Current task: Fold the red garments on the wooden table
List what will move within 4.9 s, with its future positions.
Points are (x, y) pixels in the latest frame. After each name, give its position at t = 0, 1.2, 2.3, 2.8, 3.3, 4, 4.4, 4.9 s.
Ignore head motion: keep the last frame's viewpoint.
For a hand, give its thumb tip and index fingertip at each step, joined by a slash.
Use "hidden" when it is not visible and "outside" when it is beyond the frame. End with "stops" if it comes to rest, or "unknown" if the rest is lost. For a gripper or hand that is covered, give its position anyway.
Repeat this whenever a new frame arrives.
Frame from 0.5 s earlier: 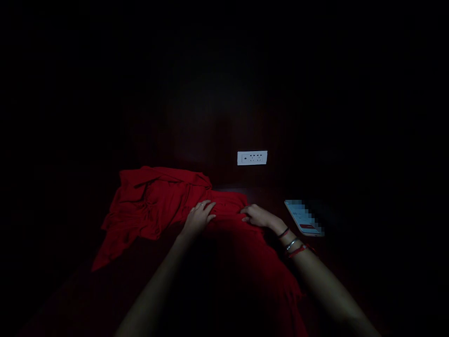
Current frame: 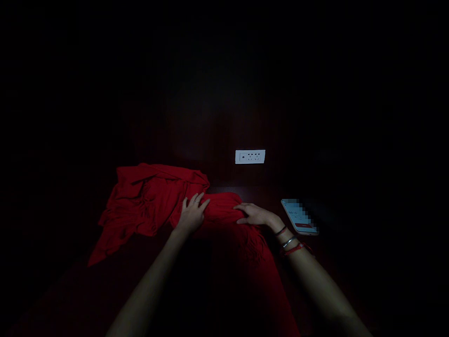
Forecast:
red garment with fringed edge: (232, 243) (241, 237) (247, 229) (248, 234) (249, 250) (247, 234) (245, 244) (254, 247)
left hand: (198, 212)/(204, 201) (106, 221)/(93, 217) (245, 200)/(248, 195) (222, 225)/(224, 215) (221, 237)/(225, 226) (214, 238)/(221, 227) (218, 227)/(222, 218) (234, 204)/(232, 196)
right hand: (240, 220)/(234, 211) (259, 184)/(256, 181) (260, 169)/(260, 163) (259, 195)/(257, 191) (254, 205)/(252, 205) (250, 194)/(251, 196) (263, 243)/(252, 226) (265, 219)/(259, 213)

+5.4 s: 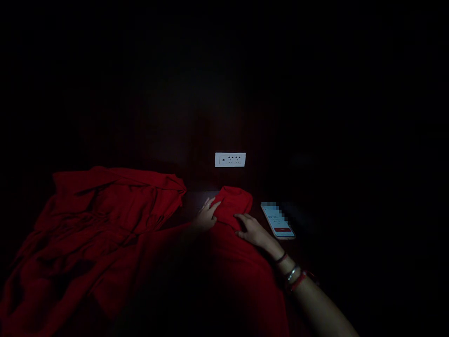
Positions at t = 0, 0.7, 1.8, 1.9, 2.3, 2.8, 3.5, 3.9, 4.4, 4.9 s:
red garment with fringed edge: (232, 255) (235, 254) (240, 257) stops
left hand: (214, 218)/(219, 204) (231, 208)/(229, 209) (231, 206)/(229, 199) (235, 215)/(231, 203) (243, 217)/(243, 211) (228, 208)/(233, 207) (230, 213)/(233, 209) (224, 216)/(225, 205) (227, 220)/(226, 206) (225, 222)/(228, 203)
right hand: (241, 231)/(236, 217) (251, 227)/(244, 223) (260, 224)/(255, 223) (259, 222)/(255, 223) (255, 215)/(255, 223) (249, 219)/(250, 215) (255, 227)/(245, 216) (256, 228)/(246, 216) (250, 229)/(250, 213) (247, 221)/(244, 222)

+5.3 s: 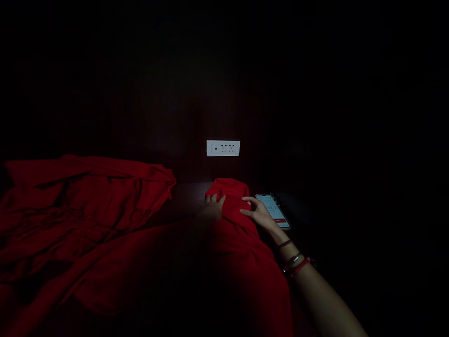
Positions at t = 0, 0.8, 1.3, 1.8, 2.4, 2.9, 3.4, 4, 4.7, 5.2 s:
red garment with fringed edge: (235, 251) (236, 251) (237, 252) (238, 252) (238, 252) (241, 250) (241, 250) (242, 251) (243, 253) (244, 255)
left hand: (220, 217)/(224, 195) (233, 201)/(221, 192) (233, 208)/(227, 197) (235, 207)/(223, 198) (232, 218)/(221, 201) (233, 219)/(220, 203) (225, 213)/(221, 207) (230, 219)/(219, 205) (245, 223)/(226, 205) (245, 220)/(227, 206)
right hand: (241, 210)/(240, 200) (248, 205)/(247, 192) (253, 207)/(252, 197) (254, 202)/(255, 194) (253, 201)/(253, 192) (254, 201)/(253, 191) (257, 202)/(254, 194) (255, 216)/(253, 202) (258, 211)/(254, 209) (257, 226)/(255, 228)

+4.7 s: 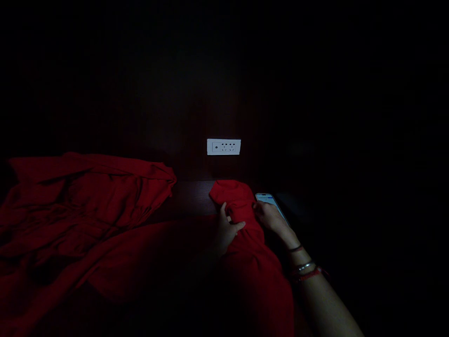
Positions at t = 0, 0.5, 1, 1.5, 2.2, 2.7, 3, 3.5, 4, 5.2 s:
red garment with fringed edge: (242, 253) (243, 255) (241, 259) (240, 259) (237, 248) (236, 244) (234, 247) (234, 245) (236, 242) (233, 239)
left hand: (245, 223)/(226, 204) (245, 220)/(227, 206) (237, 218)/(228, 208) (230, 213)/(223, 204) (208, 211)/(214, 193) (215, 209)/(214, 210) (216, 211)/(218, 208) (210, 215)/(217, 213) (216, 217)/(223, 210) (212, 215)/(214, 209)
right hand: (258, 211)/(254, 209) (256, 226)/(255, 228) (260, 226)/(258, 228) (258, 232)/(252, 224) (232, 208)/(227, 207) (235, 219)/(235, 216) (233, 206)/(235, 208) (233, 202)/(227, 202) (235, 197)/(230, 196) (230, 186)/(227, 184)

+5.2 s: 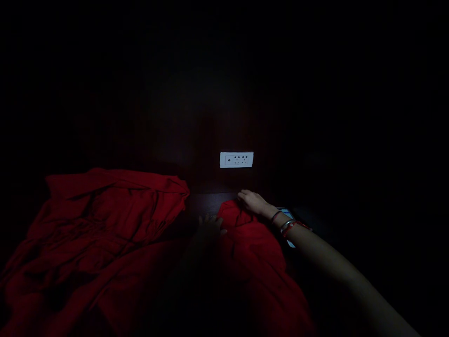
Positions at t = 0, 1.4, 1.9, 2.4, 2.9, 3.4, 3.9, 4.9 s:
red garment with fringed edge: (249, 258) (249, 261) (242, 259) (251, 270) (252, 289) (256, 286) (252, 282) (246, 277)
left hand: (226, 230)/(227, 224) (232, 226)/(228, 226) (220, 222)/(215, 218) (227, 227)/(222, 219) (241, 229)/(241, 228) unknown
right hand: (243, 199)/(240, 198) (259, 192)/(257, 191) (234, 201)/(231, 193) (251, 242)/(243, 224) (258, 217)/(253, 206) (250, 210)/(247, 201) (258, 214)/(248, 201) (248, 252)/(245, 252)

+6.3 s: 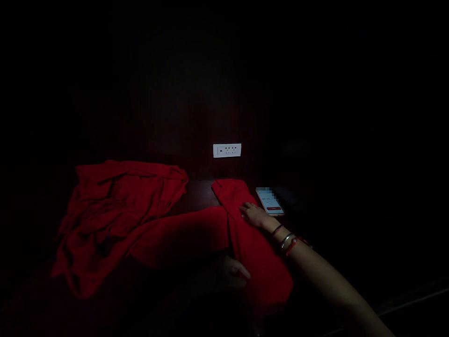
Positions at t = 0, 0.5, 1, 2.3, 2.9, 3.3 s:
red garment with fringed edge: (242, 239) (238, 243) (242, 246) (239, 243) (238, 243) (231, 238)
left hand: (244, 278)/(246, 270) (226, 252)/(228, 234) (235, 247)/(234, 228) (237, 254)/(236, 228) (227, 254)/(226, 231) (127, 249)/(129, 231)
right hand: (242, 215)/(239, 208) (240, 235)/(237, 218) (265, 233)/(262, 223) (251, 251)/(250, 228) (245, 252)/(245, 230) (195, 241)/(193, 223)

